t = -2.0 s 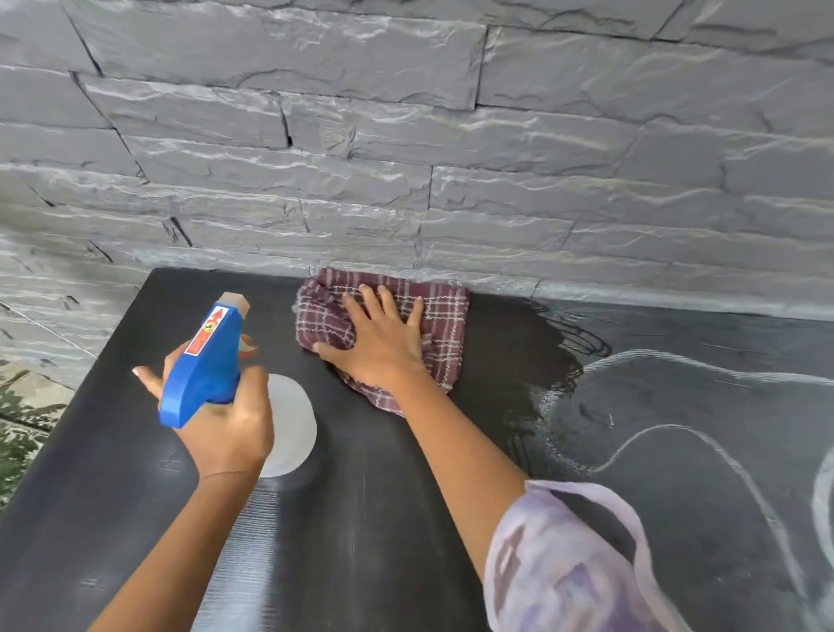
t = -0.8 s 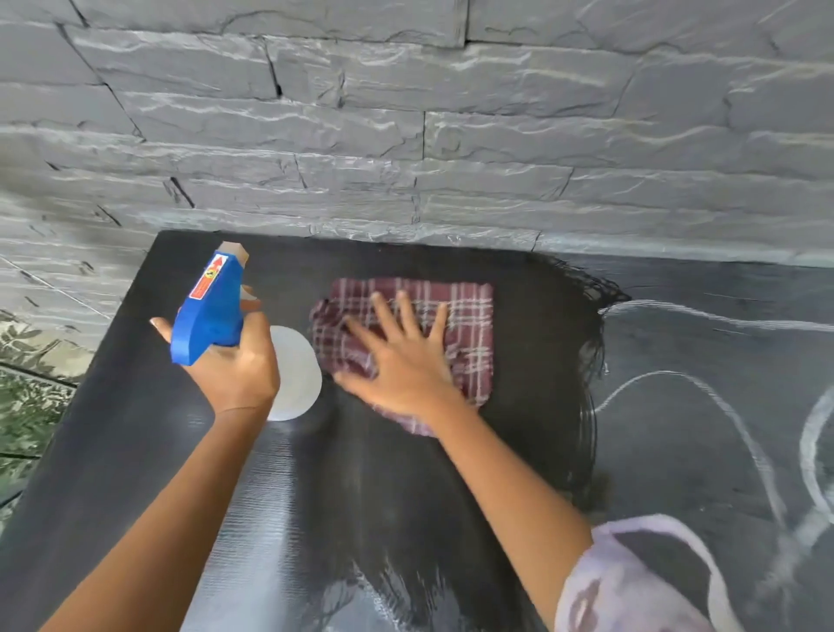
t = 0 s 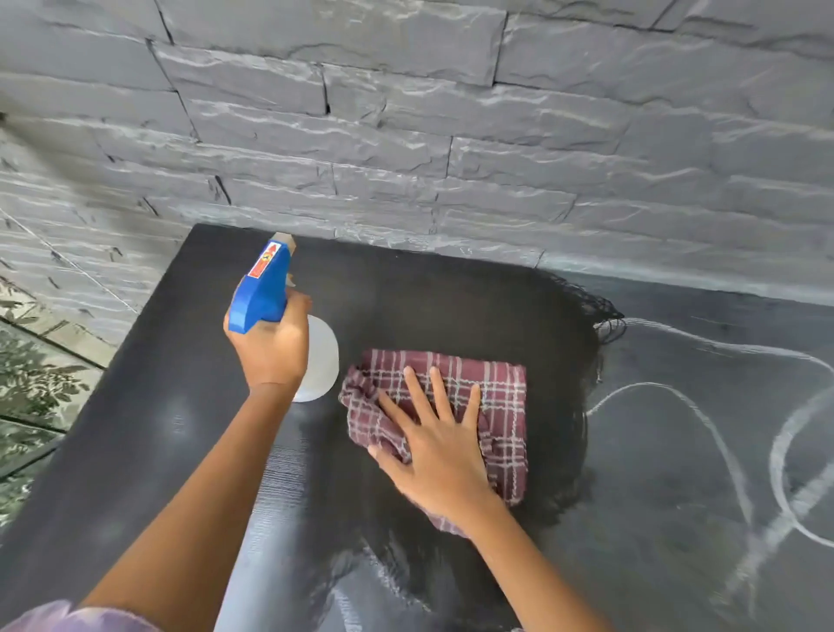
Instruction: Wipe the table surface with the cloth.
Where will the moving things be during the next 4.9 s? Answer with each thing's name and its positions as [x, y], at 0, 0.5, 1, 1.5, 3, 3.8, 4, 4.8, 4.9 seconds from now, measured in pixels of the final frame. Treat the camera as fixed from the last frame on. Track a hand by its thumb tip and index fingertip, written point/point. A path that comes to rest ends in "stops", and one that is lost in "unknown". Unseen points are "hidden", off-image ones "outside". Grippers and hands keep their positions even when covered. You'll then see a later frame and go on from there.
white spray bottle with blue trigger head: [284, 323] [225, 534] outside [176, 623] outside outside outside outside outside
maroon plaid cloth: [440, 427] [470, 432] [554, 549] outside outside outside outside outside outside
left hand: [294, 294]/[295, 294] [242, 491]/[251, 469] [179, 613]/[196, 556] [190, 580]/[190, 565] outside outside outside outside outside
right hand: [372, 433]/[380, 383] [397, 427]/[415, 377] [471, 548]/[479, 478] outside outside outside outside outside outside

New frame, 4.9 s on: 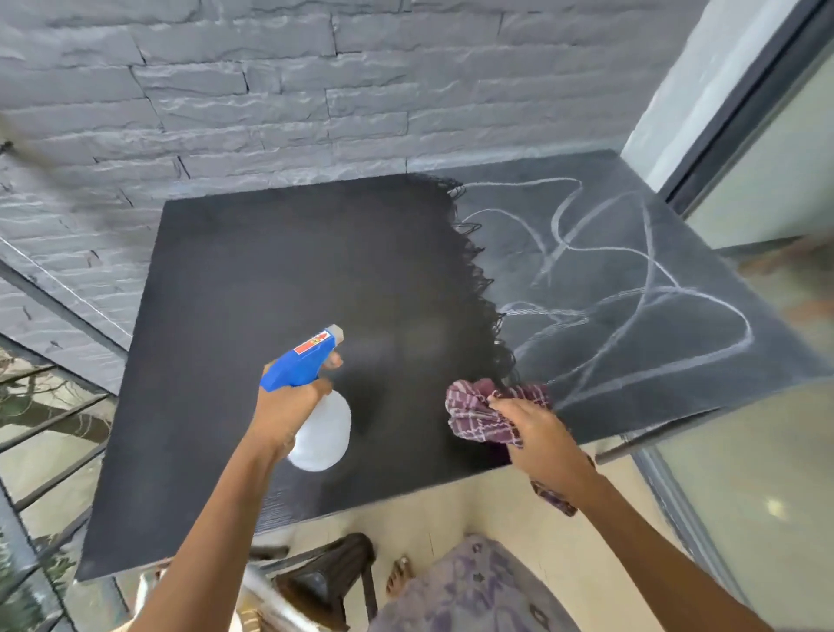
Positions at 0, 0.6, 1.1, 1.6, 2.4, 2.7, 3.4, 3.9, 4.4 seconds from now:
white spray bottle with blue trigger head: [310, 397] [481, 410] [506, 373] [492, 283] [441, 202] [420, 189] [424, 184] [423, 182] [428, 179]
maroon plaid cloth: [502, 424] [707, 363] [703, 295] [658, 232] [524, 261] [507, 226] [493, 191] [456, 190] [500, 196]
left hand: [328, 380]/[340, 359] [494, 371]/[519, 368] [506, 326]/[508, 328] [486, 249]/[489, 244] [440, 178]/[443, 163] [422, 179]/[426, 170] [422, 182]/[433, 164] [419, 180]/[435, 162] [423, 175]/[438, 156]
right hand: [514, 431]/[493, 392] [704, 377]/[711, 336] [719, 315]/[707, 269] [675, 251]/[662, 207] [495, 275]/[485, 249] [474, 237]/[468, 217] [458, 196]/[457, 180] [423, 190]/[422, 172] [465, 193]/[468, 178]

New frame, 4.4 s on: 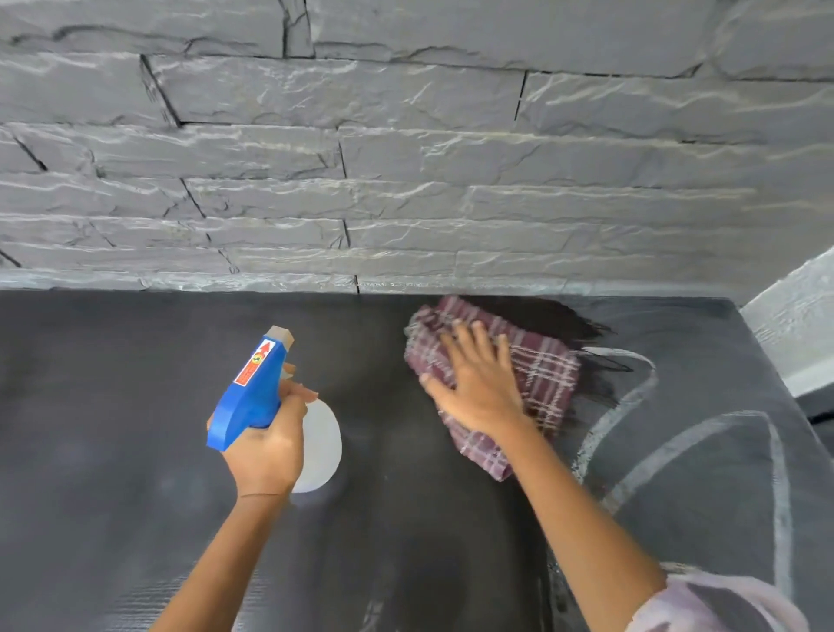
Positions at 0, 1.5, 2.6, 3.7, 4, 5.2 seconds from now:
white spray bottle with blue trigger head: [278, 417] [276, 415] outside outside outside outside
maroon plaid cloth: [490, 378] [440, 466] [559, 529] outside outside outside
left hand: [289, 390]/[309, 373] [292, 393]/[316, 384] outside outside outside outside
right hand: [424, 368]/[447, 325] [367, 483]/[366, 433] [467, 511]/[485, 453] outside outside outside

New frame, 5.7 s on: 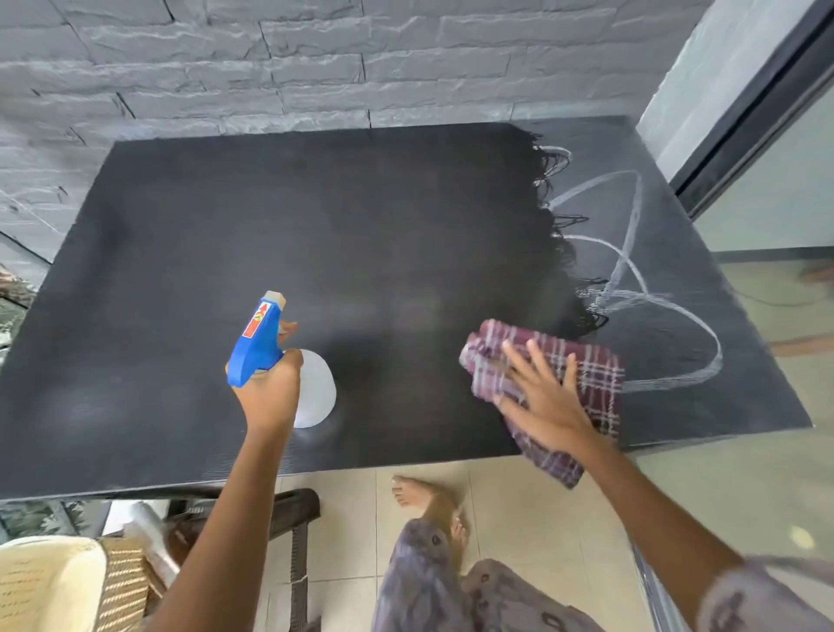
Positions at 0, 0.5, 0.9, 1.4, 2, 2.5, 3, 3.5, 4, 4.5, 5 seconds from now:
white spray bottle with blue trigger head: [280, 365] [278, 364] [335, 362] [496, 375] [552, 356] [551, 274] [532, 207] [506, 164] [485, 137] [492, 129] [485, 137]
maroon plaid cloth: [547, 388] [514, 422] [536, 386] [678, 434] [821, 382] [764, 250] [736, 204] [617, 257] [571, 196] [524, 152] [609, 149]
left hand: [292, 354]/[285, 331] [292, 355]/[267, 341] [346, 354]/[357, 323] [523, 347]/[539, 346] [577, 317]/[589, 303] [563, 236]/[555, 223] [543, 162]/[533, 160] [515, 150]/[519, 131] [490, 127]/[488, 108] [492, 122]/[494, 101] [491, 124]/[485, 117]
right hand: [491, 396]/[487, 358] [467, 453]/[449, 408] [482, 391]/[477, 353] [687, 443]/[682, 390] [830, 413]/outside [784, 277]/[784, 220] [752, 231]/[750, 176] [586, 221]/[594, 211] [531, 188]/[529, 175] [485, 151]/[492, 122] [568, 135]/[586, 114]

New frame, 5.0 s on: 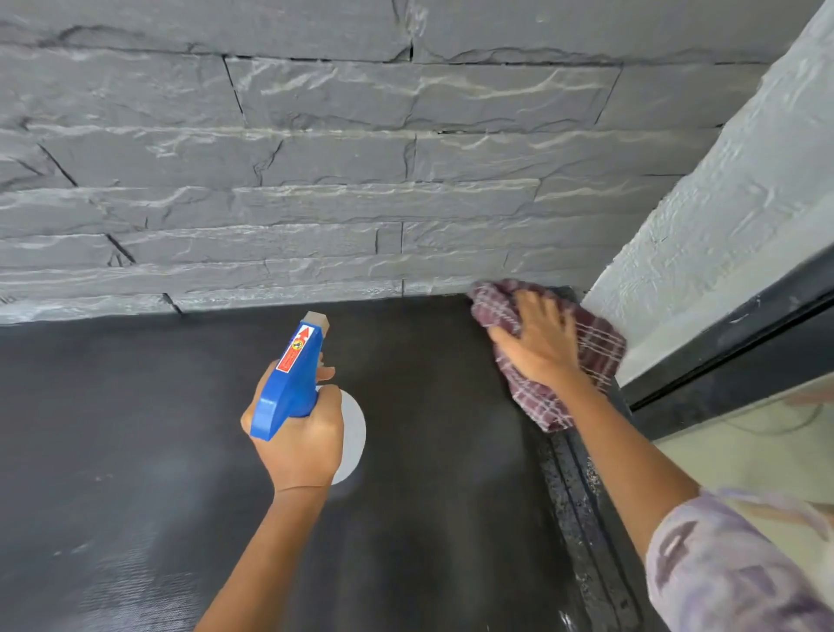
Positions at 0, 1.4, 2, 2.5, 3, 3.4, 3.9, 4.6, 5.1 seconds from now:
white spray bottle with blue trigger head: [310, 405] hidden hidden [308, 403] [307, 404] [315, 425] outside outside outside
maroon plaid cloth: [547, 348] [569, 384] [556, 398] [529, 372] [591, 414] [633, 600] outside outside outside
right hand: [486, 325]/[514, 287] [523, 354]/[551, 321] [501, 397]/[499, 345] [468, 364]/[476, 322] [543, 406]/[557, 358] [553, 606]/[550, 520] outside/[446, 624] outside outside

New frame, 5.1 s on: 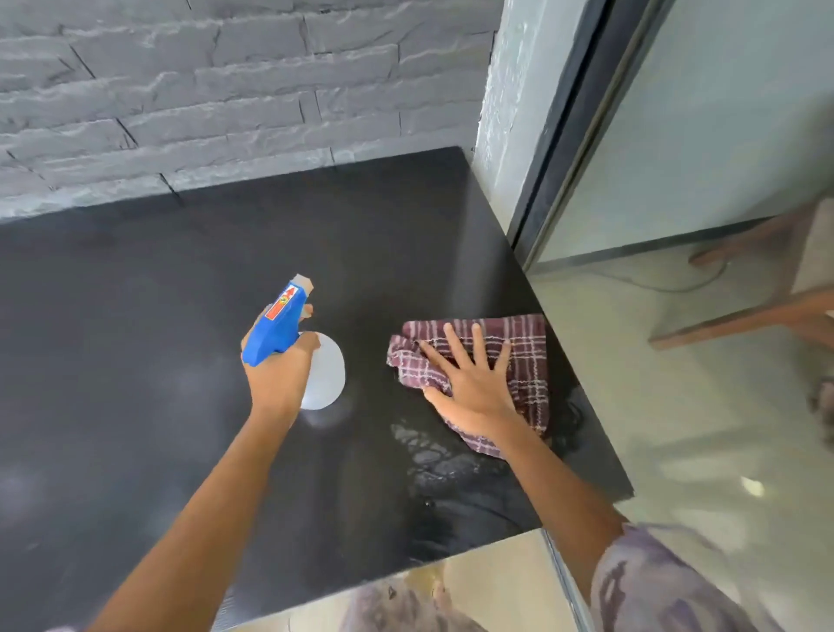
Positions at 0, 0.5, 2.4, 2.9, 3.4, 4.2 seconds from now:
white spray bottle with blue trigger head: [296, 345] [295, 444] [375, 238] [374, 243] [374, 249] [376, 237]
maroon plaid cloth: [476, 374] [533, 431] [500, 308] [449, 183] [453, 242] [448, 200]
left hand: [316, 335]/[310, 307] [312, 426]/[303, 404] [383, 228]/[387, 208] unknown
right hand: [422, 384]/[424, 340] [473, 422]/[486, 377] [465, 311]/[470, 278] [422, 178]/[431, 156] [422, 267]/[406, 238] [410, 199]/[417, 176]

